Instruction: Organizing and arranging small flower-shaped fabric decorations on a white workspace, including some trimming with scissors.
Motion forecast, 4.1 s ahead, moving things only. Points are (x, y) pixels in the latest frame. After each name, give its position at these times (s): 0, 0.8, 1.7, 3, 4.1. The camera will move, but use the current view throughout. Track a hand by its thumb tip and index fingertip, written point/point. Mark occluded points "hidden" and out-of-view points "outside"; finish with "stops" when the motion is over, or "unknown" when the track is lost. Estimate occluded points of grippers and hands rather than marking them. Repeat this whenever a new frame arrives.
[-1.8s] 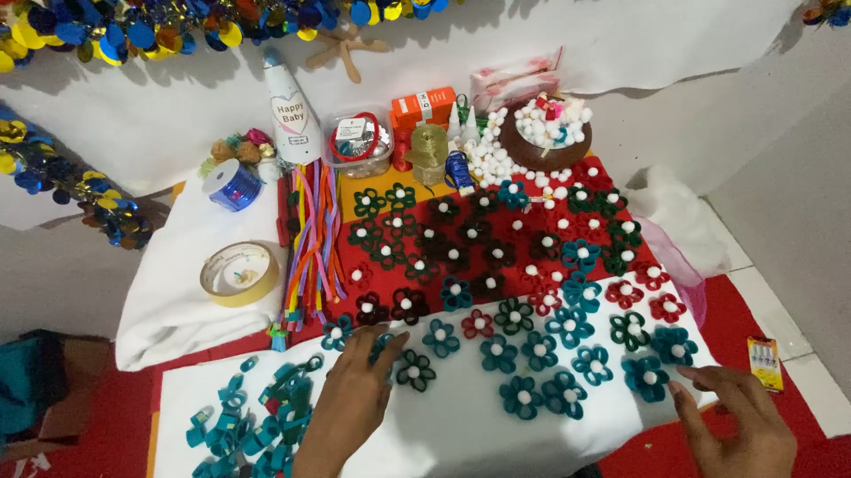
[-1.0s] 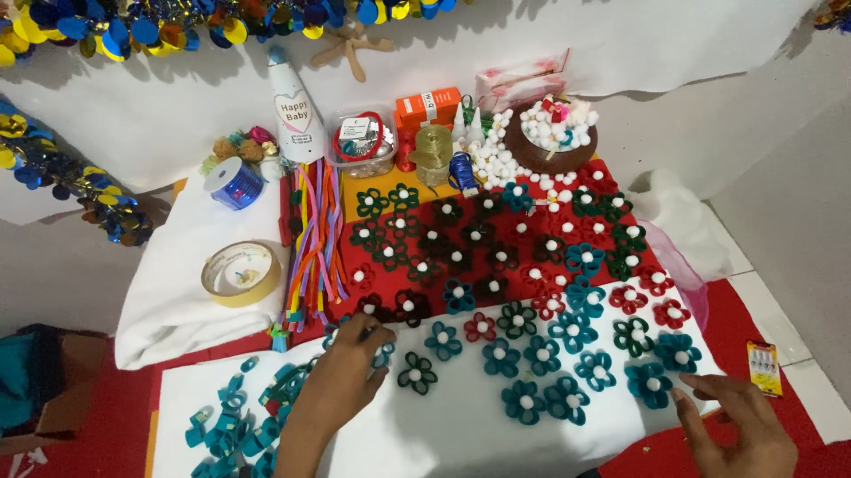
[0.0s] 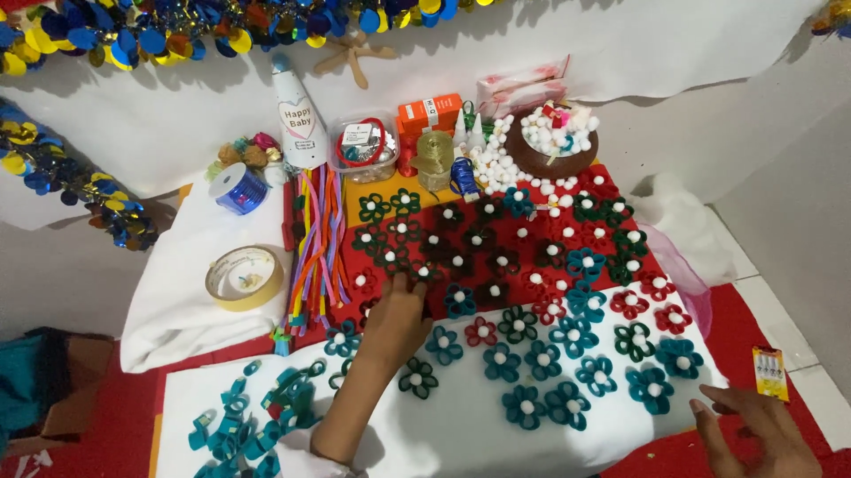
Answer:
dark red felt flower: (415, 305) (402, 286) (396, 292) stops
teal felt flower: (384, 356) (384, 356) (386, 356) (429, 313) (425, 314)
left hand: (425, 319)/(422, 292) (412, 298)/(403, 277) (369, 377)/(395, 345) (403, 324)/(435, 305) (353, 407)/(363, 357)

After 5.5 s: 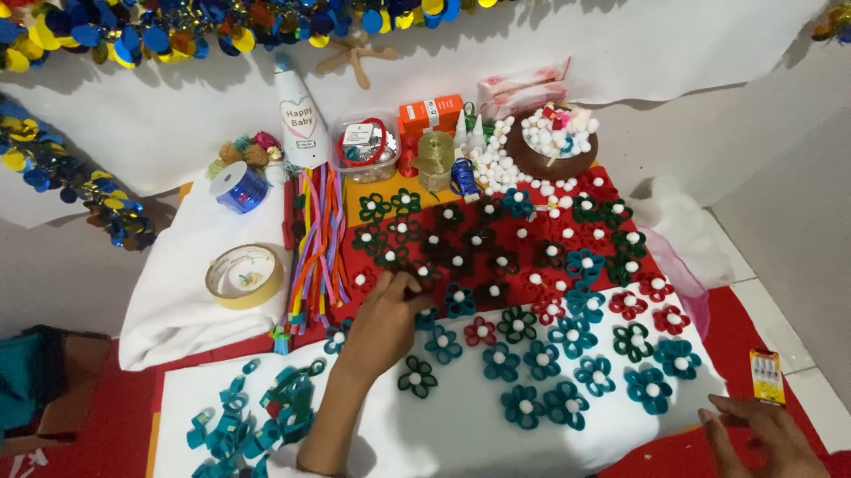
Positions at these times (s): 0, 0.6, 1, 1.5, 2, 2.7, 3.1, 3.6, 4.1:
dark green felt flower: (416, 377) (416, 377) (416, 377) (421, 382) (430, 384) (487, 417) stops
left hand: (402, 311)/(432, 306) (422, 309)/(428, 307) (411, 368)/(427, 352) (430, 404)/(430, 361) (434, 402)/(437, 371) (487, 437)/(500, 408) (356, 406)/(335, 381) (268, 455)/(260, 435) (256, 458)/(255, 419)
right hand: (698, 418)/(715, 391) (697, 417)/(713, 393) (688, 416)/(703, 387) (686, 419)/(699, 392) (684, 412)/(701, 394) (687, 418)/(701, 399) (681, 406)/(692, 394) (660, 422)/(669, 395) (625, 422)/(627, 391)

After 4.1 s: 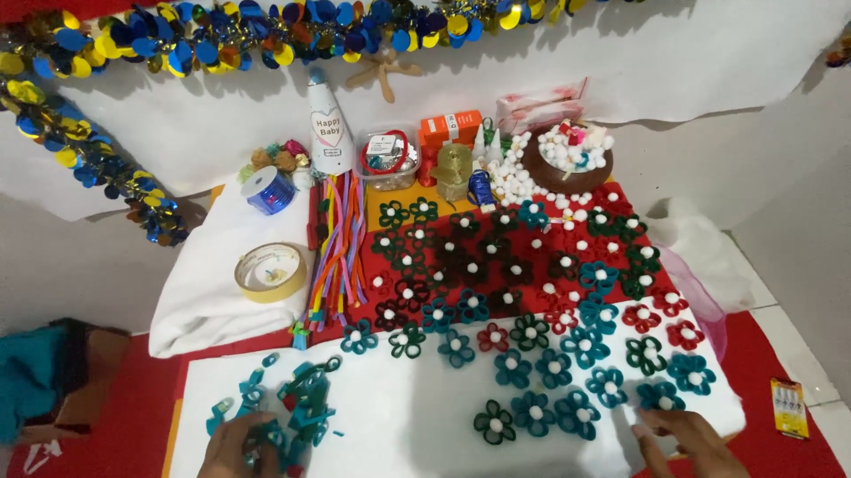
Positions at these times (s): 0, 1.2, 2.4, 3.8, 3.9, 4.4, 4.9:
teal felt petal loop: (273, 433) (406, 411) (413, 411) (421, 406) stops
left hand: (270, 450)/(271, 412) (396, 410)/(406, 399) (397, 408)/(412, 387) (431, 417)/(432, 391) (430, 418)/(430, 392) (427, 423)/(417, 389) (270, 363)/(256, 336)
right hand: (636, 437)/(639, 406) (440, 406)/(443, 404) (439, 401)/(442, 395) (446, 402)/(431, 398) (448, 405)/(432, 399) (452, 400)/(449, 383) (547, 402)/(539, 379)

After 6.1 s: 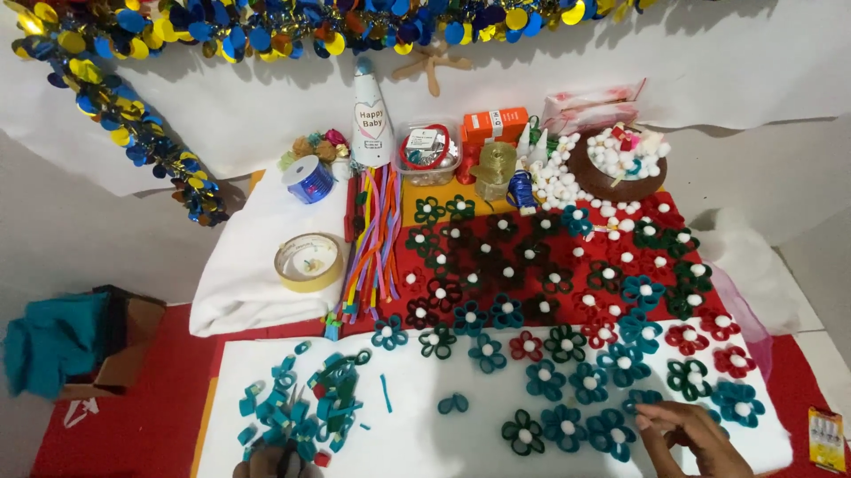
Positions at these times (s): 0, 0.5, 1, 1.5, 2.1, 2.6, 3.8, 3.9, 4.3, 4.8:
black-handled scissors: hidden (298, 428) (391, 376) (392, 381) (424, 381) (518, 387) (478, 438) stops
right hand: (646, 445)/(638, 397) (623, 450)/(613, 403) (438, 432)/(434, 399) (411, 419)/(403, 403) (442, 391)/(431, 395) (521, 367)/(489, 372) (493, 460)/(498, 444) (485, 464)/(498, 446) (462, 473)/(504, 446) (484, 473)/(494, 452)

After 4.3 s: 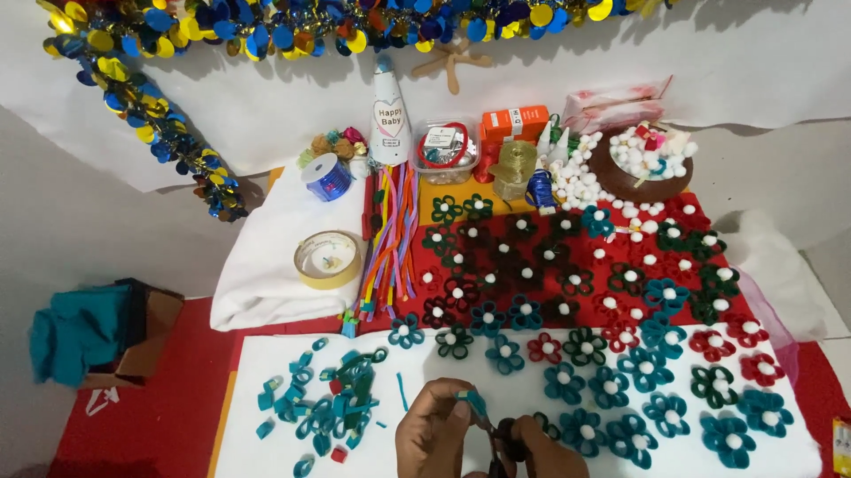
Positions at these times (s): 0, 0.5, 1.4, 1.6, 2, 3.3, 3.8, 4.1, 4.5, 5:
black-handled scissors: (493, 433) (488, 435) (471, 444) (517, 437) (585, 422) (596, 423) (616, 431) stops
teal felt petal loop: (471, 398) (457, 396) (438, 412) (434, 415) (448, 408) (468, 403) stops
thin teal felt scrap: hidden hidden hidden hidden hidden hidden hidden (496, 322) (337, 252) (337, 252)
left hand: (463, 399)/(471, 391) (455, 395)/(465, 392) (437, 409)/(440, 407) (432, 414)/(437, 395) (464, 419)/(456, 390) (482, 418)/(473, 383) (495, 327)/(493, 310) (499, 323)/(498, 313) (337, 260)/(331, 254) (297, 368)/(304, 353)
right hand: (473, 466)/(516, 442) (495, 467)/(505, 447) (471, 460)/(497, 473) (503, 456)/(518, 452) (547, 436)/(571, 443) (561, 431)/(586, 440) (581, 434)/(607, 447) stops

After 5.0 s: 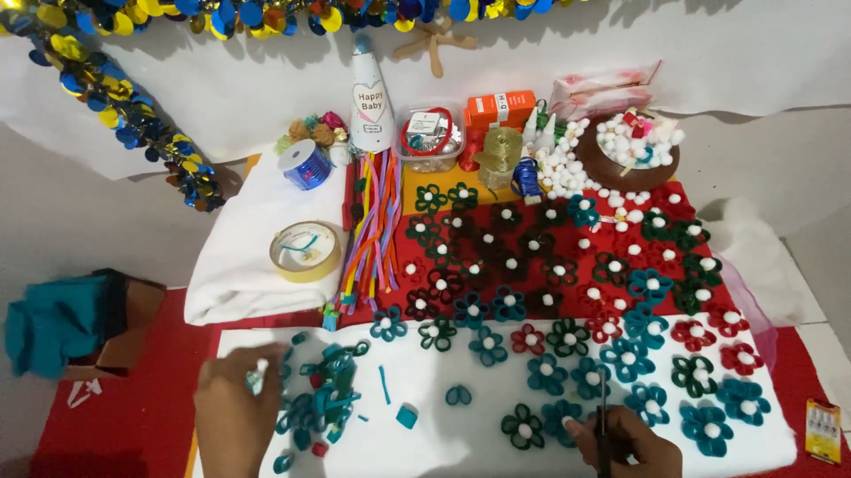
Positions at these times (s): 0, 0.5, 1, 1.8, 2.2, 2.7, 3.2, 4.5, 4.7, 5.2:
black-handled scissors: (602, 418) (601, 422) (550, 435) (484, 436) (481, 434) (485, 435) (487, 436) (441, 467) (444, 463) (450, 458)
wide teal felt petal loop: hidden (312, 388) (373, 381) (456, 399) (460, 398) (464, 400) (461, 402) (404, 451) (412, 446) (419, 451)
left hand: (273, 363)/(282, 347) (321, 394)/(308, 386) (377, 397)/(375, 377) (448, 397)/(446, 388) (457, 402)/(442, 377) (458, 404)/(454, 391) (457, 401)/(455, 391) (403, 445)/(399, 436) (410, 441)/(409, 430) (421, 447)/(419, 437)
right hand: (565, 423)/(590, 437) (562, 427)/(585, 439) (522, 441)/(547, 445) (487, 456)/(503, 445) (484, 457)/(503, 444) (478, 468)/(503, 448) (479, 471)/(500, 445) outside outside outside/(474, 470)

